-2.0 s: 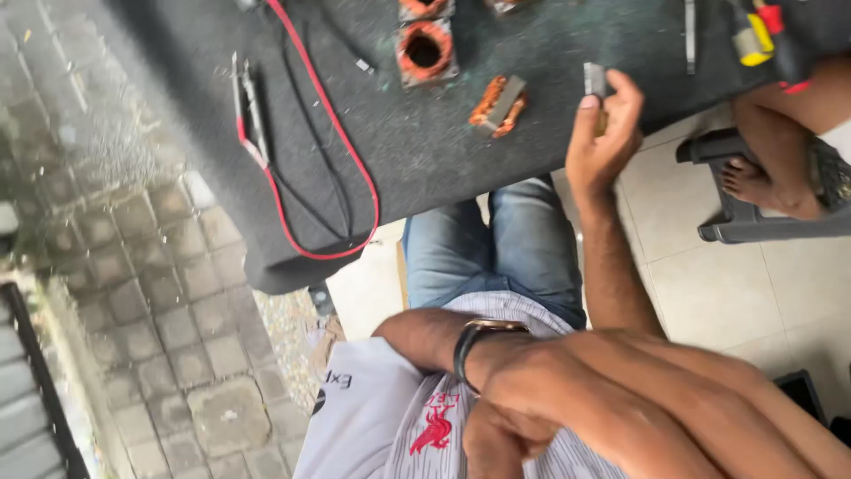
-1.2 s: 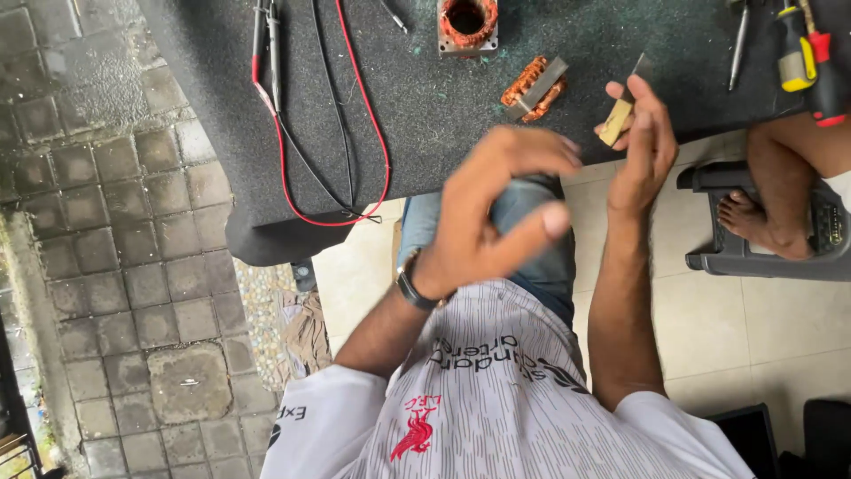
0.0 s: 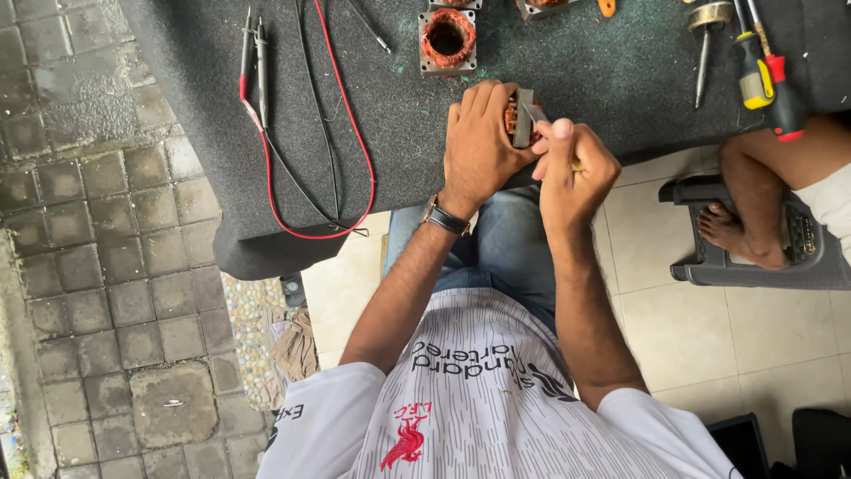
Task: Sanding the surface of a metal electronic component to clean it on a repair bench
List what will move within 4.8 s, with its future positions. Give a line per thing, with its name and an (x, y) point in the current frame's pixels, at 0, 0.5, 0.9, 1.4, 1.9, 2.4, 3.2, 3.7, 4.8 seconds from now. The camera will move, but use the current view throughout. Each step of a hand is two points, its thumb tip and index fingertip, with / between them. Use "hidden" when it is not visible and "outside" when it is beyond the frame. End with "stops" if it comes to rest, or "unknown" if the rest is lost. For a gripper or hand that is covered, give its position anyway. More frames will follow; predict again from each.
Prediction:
scraper blade with yellow wrapped handle: (553, 140) (552, 164) (560, 140) (560, 140) (550, 155) (545, 129) (545, 136) (548, 161) (546, 148)
left hand: (560, 141)/(516, 99) (546, 138)/(515, 101) (553, 138)/(515, 97) (546, 137)/(515, 98) (536, 149)/(514, 98) (537, 145)/(513, 93) (542, 132)/(515, 97) (537, 150)/(514, 97) (539, 150)/(513, 96)
right hand: (565, 122)/(539, 138) (565, 148)/(537, 159) (579, 119)/(539, 129) (576, 112)/(534, 128) (564, 136)/(534, 143) (560, 108)/(532, 113) (560, 118)/(530, 135) (563, 145)/(534, 151) (551, 138)/(530, 144)

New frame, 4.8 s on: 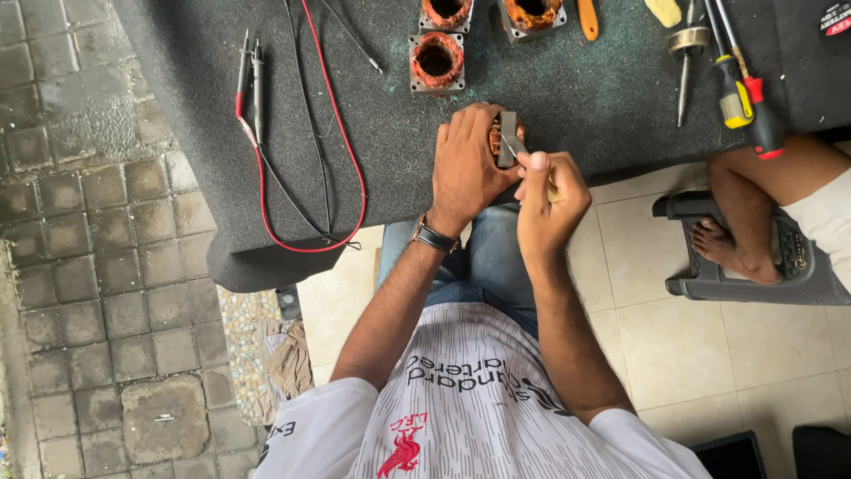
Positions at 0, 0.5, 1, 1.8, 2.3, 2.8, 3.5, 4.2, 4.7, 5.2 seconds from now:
scraper blade with yellow wrapped handle: (532, 165) (530, 148) (530, 155) (531, 174) (531, 194) (527, 170) (529, 173) (538, 160) (532, 161) (531, 138)
right hand: (537, 155)/(517, 161) (539, 131)/(516, 139) (539, 141)/(517, 146) (532, 154)/(515, 167) (535, 178)/(518, 196) (531, 152)/(514, 172) (532, 155)/(522, 184) (540, 140)/(525, 168) (534, 143)/(517, 162) (536, 116)/(520, 134)

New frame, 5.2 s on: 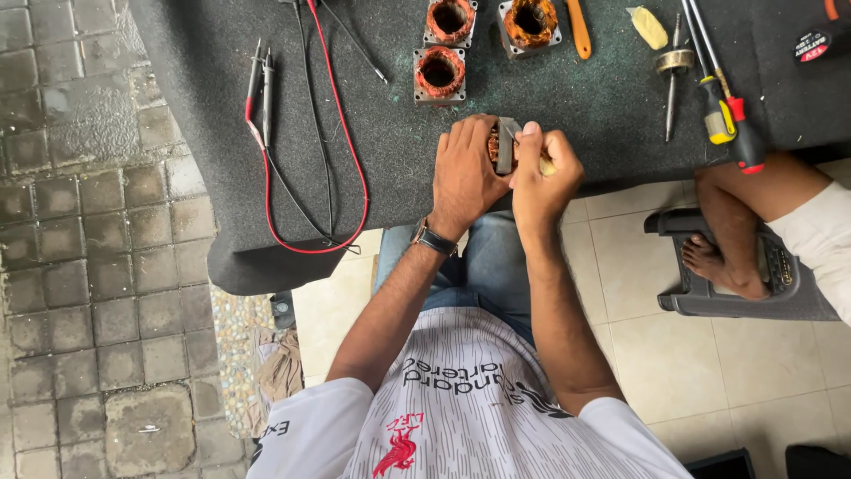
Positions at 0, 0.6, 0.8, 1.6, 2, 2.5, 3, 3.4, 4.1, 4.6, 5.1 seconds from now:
scraper blade with yellow wrapped handle: (528, 146) (529, 177) (525, 154) (529, 154) (536, 161) (534, 174) (534, 147) (533, 149) (533, 152) (532, 160) (535, 190)
right hand: (533, 126)/(517, 142) (535, 159)/(517, 176) (530, 139)/(514, 156) (531, 135)/(516, 154) (540, 138)/(520, 157) (543, 154)/(522, 167) (544, 129)/(523, 140) (542, 134)/(523, 147) (543, 132)/(524, 145) (537, 139)/(520, 154) (541, 171)/(522, 184)

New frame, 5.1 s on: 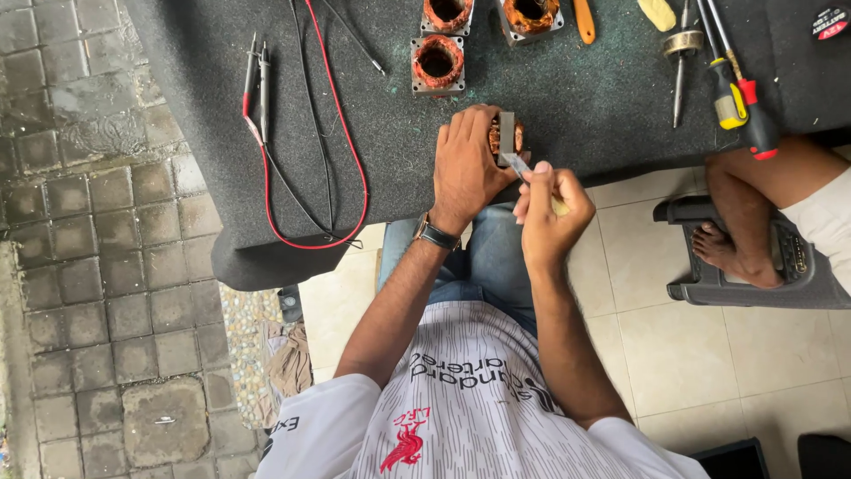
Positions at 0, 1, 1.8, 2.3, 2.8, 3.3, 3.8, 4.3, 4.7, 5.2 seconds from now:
copper-wound motor stator: (505, 138) (504, 138) (504, 140) (504, 137) (504, 137) (507, 166) (501, 155) stops
scraper blade with yellow wrapped handle: (536, 184) (531, 164) (534, 155) (532, 132) (550, 124) (550, 130) (555, 137) (532, 189) (528, 172) (528, 165)
left hand: (526, 160)/(498, 114) (527, 166)/(499, 114) (524, 158)/(498, 114) (525, 159)/(497, 114) (524, 163)/(499, 113) (531, 189)/(514, 131) (521, 186)/(490, 108) (514, 185)/(497, 117) stops
right hand: (542, 164)/(522, 177) (538, 145)/(520, 158) (543, 134)/(523, 148) (538, 111)/(521, 126) (560, 100)/(540, 114) (544, 119)/(544, 119) (553, 122)/(545, 134) (539, 170)/(515, 179) (530, 155)/(513, 176) (527, 145)/(517, 177)

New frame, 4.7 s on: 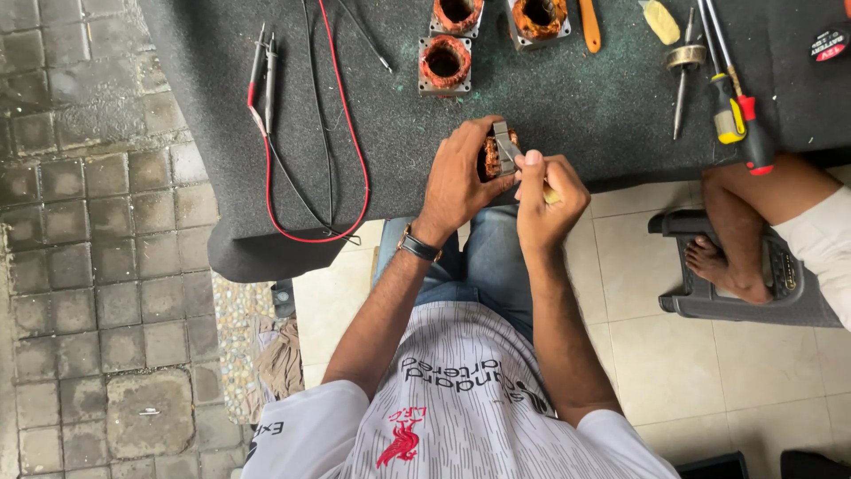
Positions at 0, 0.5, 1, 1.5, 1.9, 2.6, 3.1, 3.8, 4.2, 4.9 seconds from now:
scraper blade with yellow wrapped handle: (531, 170) (531, 163) (533, 192) (529, 176) (528, 166) (530, 193) (532, 185) (531, 203) (528, 204) (519, 187)
right hand: (533, 153)/(515, 173) (531, 142)/(519, 175) (534, 171)/(517, 192) (531, 154)/(512, 169) (530, 149)/(512, 165) (533, 173)/(516, 200) (539, 164)/(519, 183) (540, 185)/(519, 197) (531, 185)/(513, 202) (516, 173)/(515, 198)

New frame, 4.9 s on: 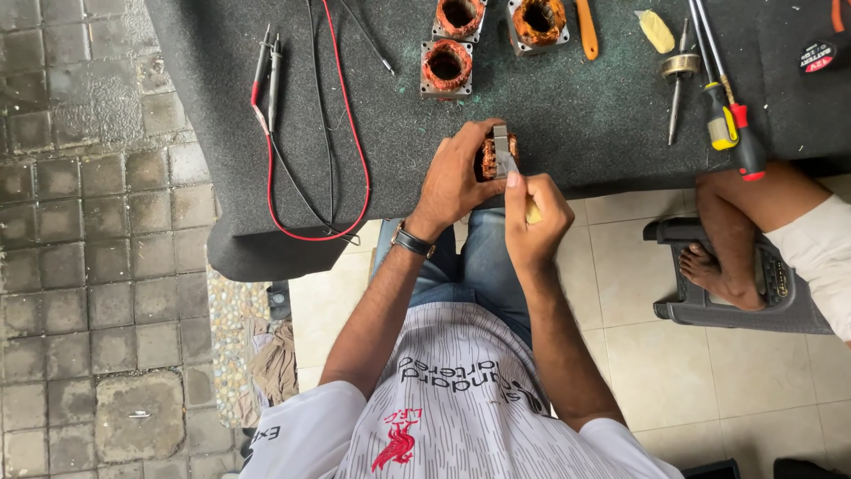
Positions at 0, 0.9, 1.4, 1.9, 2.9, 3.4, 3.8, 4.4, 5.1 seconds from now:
scraper blade with yellow wrapped handle: (519, 188) (526, 187) (521, 167) (521, 168) (524, 197) (523, 192) (516, 184) (524, 189) (522, 176)
right hand: (516, 174)/(515, 198) (524, 169)/(517, 200) (523, 151)/(518, 179) (522, 150)/(522, 180) (528, 182)/(522, 210) (525, 175)/(516, 203) (516, 170)/(512, 195) (522, 173)/(519, 201) (523, 163)/(521, 190)

